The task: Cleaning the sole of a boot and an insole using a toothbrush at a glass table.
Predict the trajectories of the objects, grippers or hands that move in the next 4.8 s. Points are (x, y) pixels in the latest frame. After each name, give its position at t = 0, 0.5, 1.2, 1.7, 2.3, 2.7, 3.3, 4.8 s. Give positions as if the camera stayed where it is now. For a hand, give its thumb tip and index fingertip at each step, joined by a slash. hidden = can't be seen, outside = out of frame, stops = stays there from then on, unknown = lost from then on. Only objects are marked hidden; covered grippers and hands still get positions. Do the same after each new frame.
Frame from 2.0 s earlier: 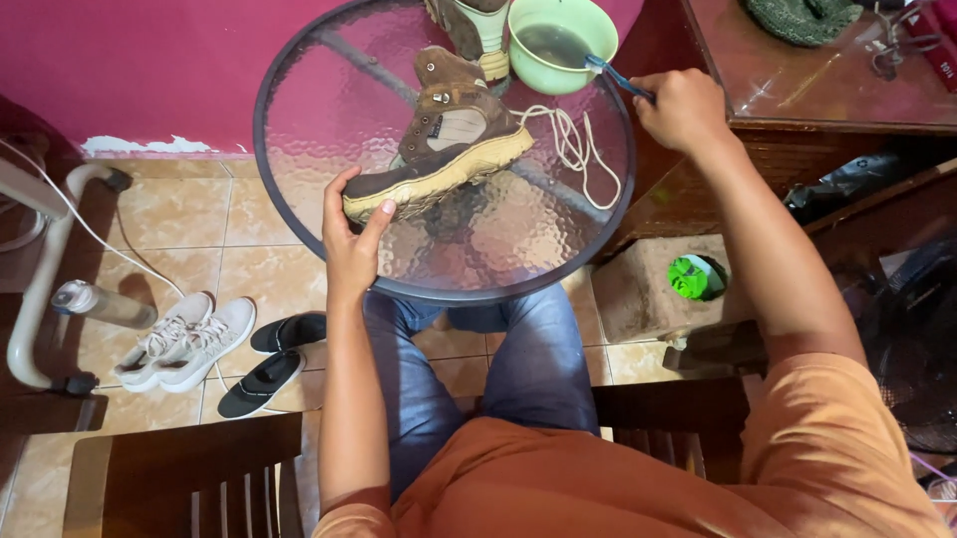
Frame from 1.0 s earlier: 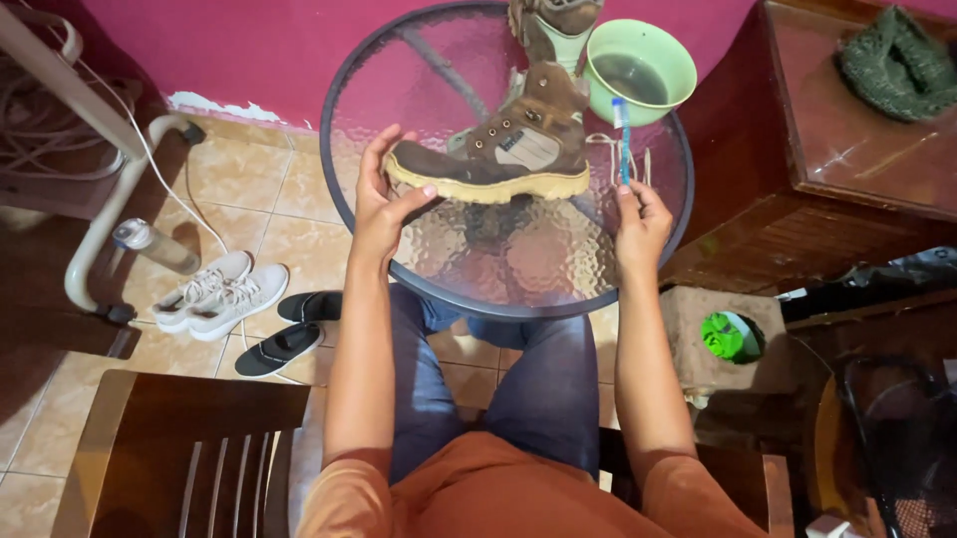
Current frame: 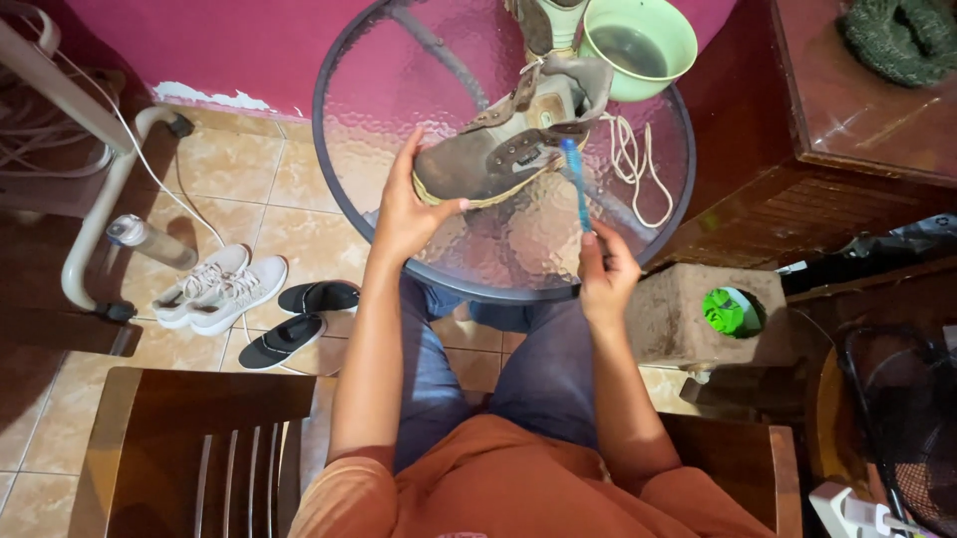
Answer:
brown hiking boot: (508, 138) (536, 127) (462, 130) (450, 153) (475, 166) (481, 140) (476, 159) (471, 163)
blue toothbrush: (579, 187) (643, 139) (627, 142) (609, 145) (553, 170) (586, 163) (585, 167) (596, 141)
left hand: (470, 205)/(420, 125) (537, 157)/(507, 100) (475, 74)/(447, 48) (480, 115)/(479, 102) (511, 98)/(523, 123) (532, 161)/(518, 141) (461, 224)/(382, 161) (529, 128)/(474, 89)
right hand: (589, 237)/(588, 222) (638, 183)/(632, 176) (628, 187)/(620, 183) (617, 189)/(606, 185) (570, 215)/(566, 204) (592, 211)/(583, 200) (594, 215)/(587, 204) (607, 174)/(596, 195)

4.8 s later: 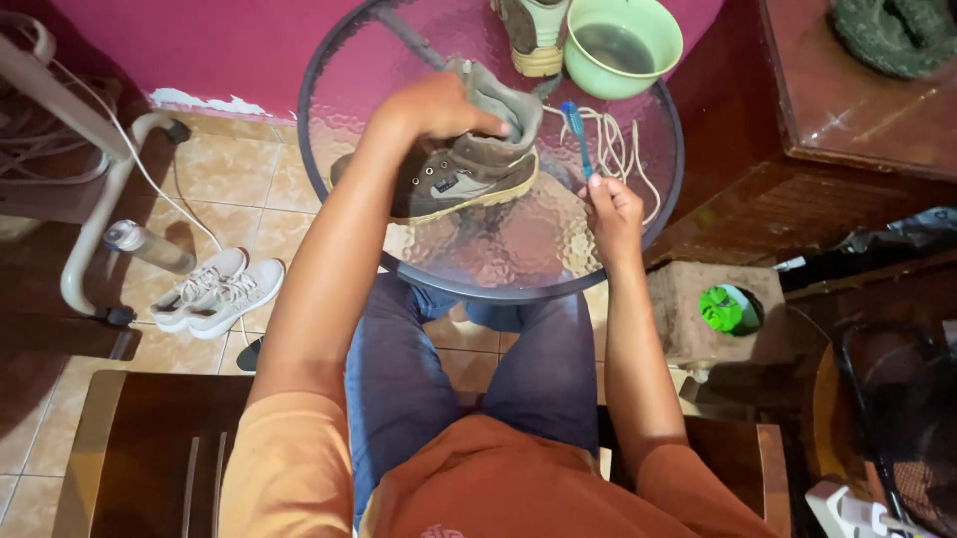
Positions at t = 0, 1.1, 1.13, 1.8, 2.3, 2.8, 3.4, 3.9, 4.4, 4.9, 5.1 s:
brown hiking boot: (456, 167) (463, 177) (464, 175) (459, 160) (449, 161) (461, 193) (458, 183) (447, 174) (436, 159) (436, 163) (452, 125)
blue toothbrush: (582, 143) (566, 68) (570, 65) (591, 132) (594, 175) (602, 154) (577, 135) (551, 141) (514, 108) (498, 92) (503, 74)
black insole with yellow underside: hidden hidden hidden (485, 178) (485, 178) (499, 182) (482, 132) (458, 127) (446, 139) (439, 144) (401, 122)
left hand: (511, 132)/(458, 93) (483, 118)/(463, 101) (473, 111)/(455, 114) (395, 93)/(336, 52) (463, 194)/(466, 179) (466, 170)/(475, 172) (458, 128)/(477, 133) (447, 118)/(458, 121) (435, 123)/(433, 115) (428, 129)/(431, 110) (421, 139)/(418, 141)
right hand: (593, 176)/(583, 198) (538, 137)/(562, 136) (543, 132)/(566, 132) (544, 170)/(567, 195) (539, 202)/(559, 222) (543, 189)/(567, 207) (514, 169)/(544, 191) (454, 219)/(522, 156) (430, 179)/(495, 164) (421, 165)/(486, 150) (420, 144)/(487, 115)

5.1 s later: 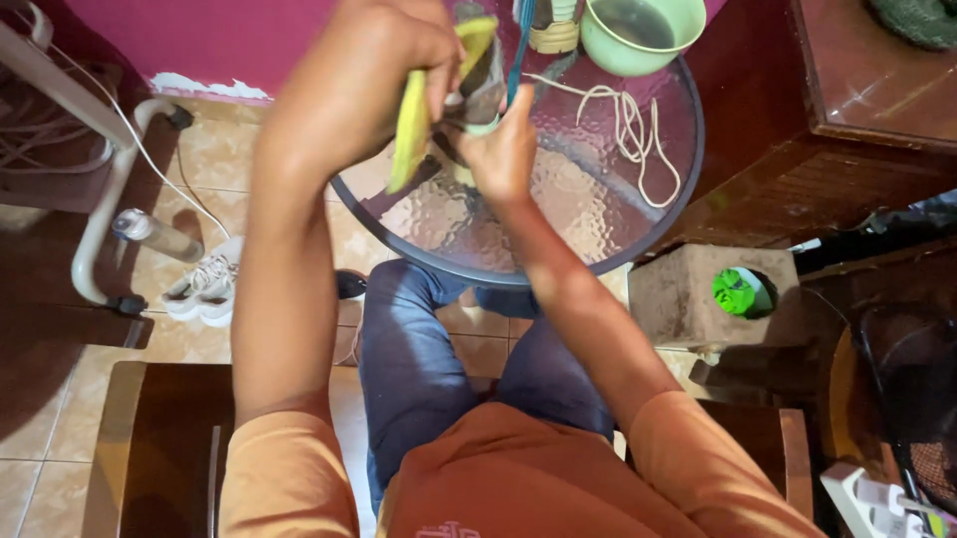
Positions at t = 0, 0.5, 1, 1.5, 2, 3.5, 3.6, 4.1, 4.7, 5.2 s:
brown hiking boot: (471, 102) (445, 50) (445, 50) (445, 50) (445, 50) (445, 50) (445, 50) (458, 40) (465, 62) (465, 62)
blue toothbrush: (520, 48) (603, 42) (646, 123) (634, 86) (575, 129) (557, 170) (561, 168) (557, 166) (565, 169) (539, 174)
black insole with yellow underside: (426, 97) (454, 149) (464, 152) (490, 169) (502, 169) (503, 203) (503, 200) (503, 189) (492, 195) (493, 201)
left hand: (442, 116)/(440, 119) (415, 147)/(430, 104) (449, 165)/(425, 144) (552, 208)/(544, 154) (575, 211)/(543, 153) (498, 261)/(505, 229) (502, 254)/(502, 229) (523, 82)/(411, 38) (543, 253)/(523, 194) (549, 250)/(521, 192)
right hand: (433, 124)/(503, 93) (526, 80)/(580, 56) (568, 175)/(612, 168) (586, 150)/(613, 139) (601, 154)/(610, 172) (581, 206)/(569, 188) (581, 202)/(569, 184) (580, 197)/(574, 175) (582, 197)/(575, 181) (567, 213)/(551, 187)

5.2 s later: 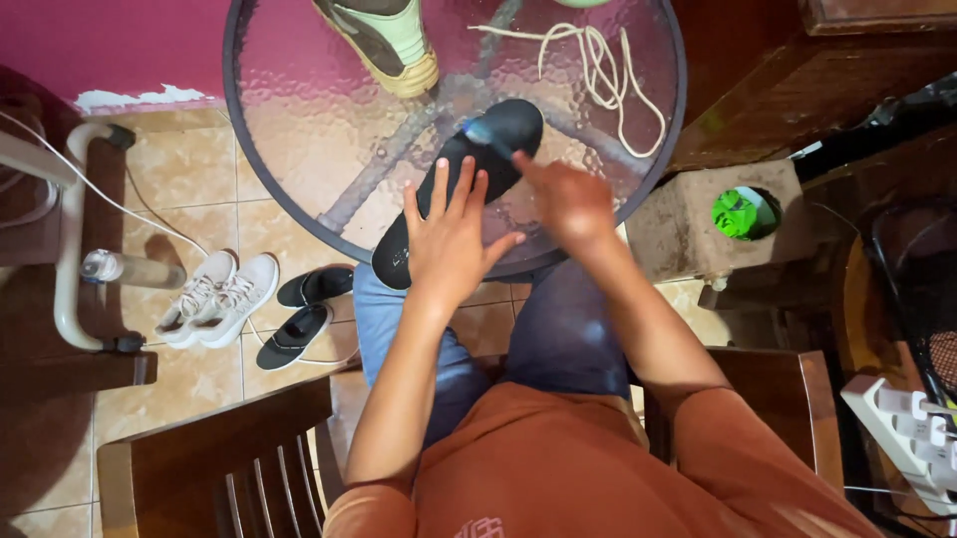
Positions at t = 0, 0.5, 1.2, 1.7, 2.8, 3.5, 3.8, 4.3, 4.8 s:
blue toothbrush: (501, 146) (479, 161) (531, 137) (517, 156) (517, 135) (520, 128) (532, 142) (552, 141) (530, 171)
left hand: (524, 237)/(482, 176) (522, 236)/(480, 176) (525, 233)/(480, 172) (521, 222)/(479, 176) (524, 211)/(485, 162) (522, 210)/(500, 164) (522, 209)/(501, 163) (516, 205)/(503, 164) (487, 186)/(495, 159)
right hand: (539, 185)/(517, 159) (520, 201)/(494, 177) (560, 171)/(545, 148) (558, 184)/(541, 169) (547, 169)/(532, 159) (548, 175)/(524, 145) (554, 182)/(546, 172) (582, 173)/(570, 159) (564, 206)/(554, 203)

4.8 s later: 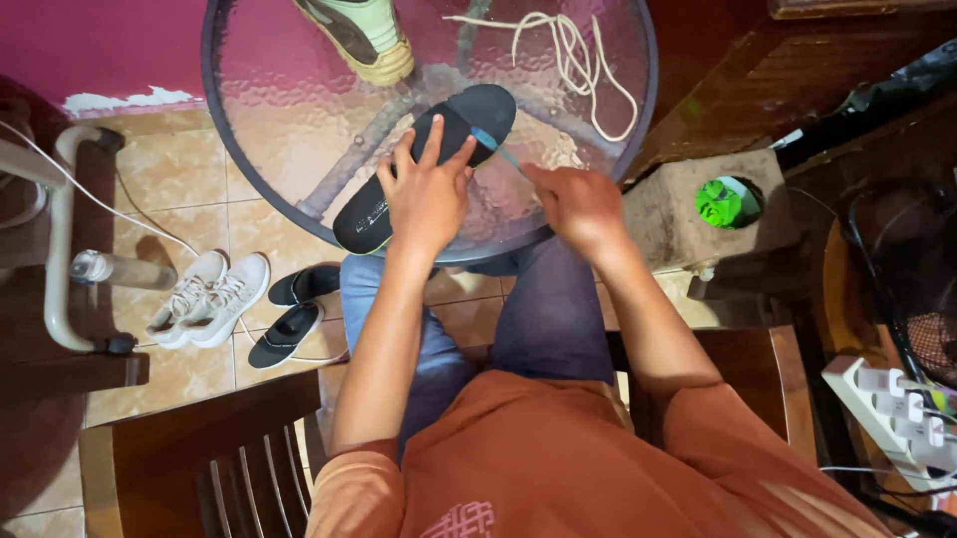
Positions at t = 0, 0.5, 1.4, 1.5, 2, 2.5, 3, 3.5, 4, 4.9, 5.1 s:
blue toothbrush: (507, 157) (529, 125) (502, 163) (525, 138) (486, 179) (515, 140) (491, 163) (495, 157) (527, 141) (475, 121) (430, 164)
left hand: (465, 171)/(473, 145) (468, 170)/(469, 144) (480, 193)/(464, 161) (476, 192)/(462, 170) (471, 207)/(451, 178) (470, 208)/(444, 177) (469, 212)/(435, 179) (469, 216)/(435, 184) (469, 221)/(425, 181) (468, 230)/(427, 187) (466, 231)/(427, 187)
right hand: (542, 190)/(532, 188) (556, 152)/(547, 140) (538, 194)/(527, 188) (556, 168)/(542, 154) (521, 209)/(513, 208) (538, 174)/(533, 174) (530, 191)/(529, 187) (527, 194)/(522, 190) (559, 172)/(552, 167) (490, 140)/(500, 151) (474, 187)/(449, 175)

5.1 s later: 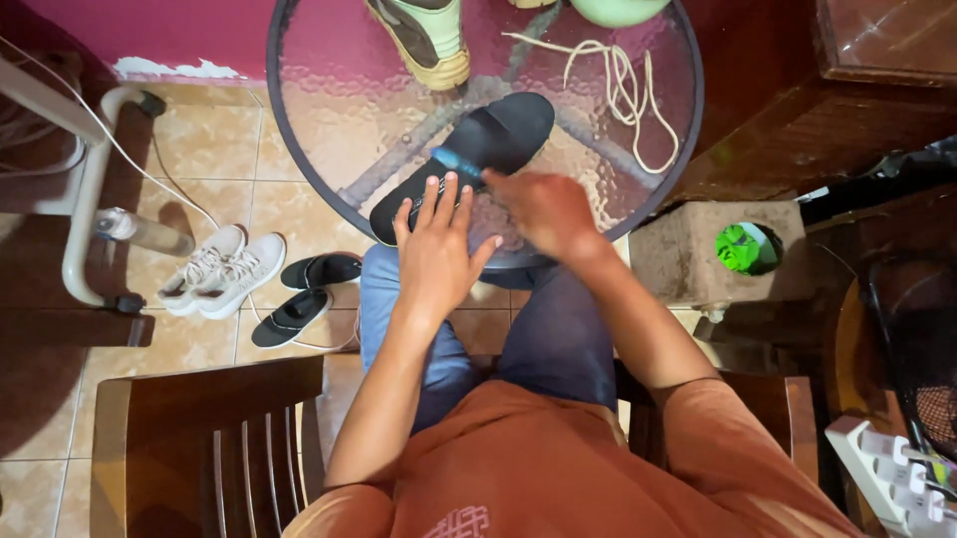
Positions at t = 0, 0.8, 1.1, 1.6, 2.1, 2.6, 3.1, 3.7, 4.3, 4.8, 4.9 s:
blue toothbrush: (471, 170) (473, 165) (494, 148) (507, 146) (491, 144) (512, 146) (556, 129) (564, 130) (562, 151) (539, 175) (566, 149)
left hand: (498, 240)/(467, 192) (500, 237)/(466, 190) (499, 238)/(465, 191) (512, 207)/(474, 165) (512, 212)/(474, 165) (520, 215)/(478, 162) (519, 221)/(485, 167) (529, 218)/(503, 165) (518, 218)/(503, 181) (510, 224)/(502, 185) (509, 224)/(500, 183)
right hand: (511, 199)/(488, 184) (509, 195)/(487, 182) (527, 188)/(507, 163) (536, 174)/(516, 156) (522, 174)/(504, 164) (542, 181)/(519, 161) (581, 162)/(566, 143) (583, 166)/(574, 143) (585, 182)/(577, 167) (568, 206)/(555, 195) (582, 180)/(579, 174)

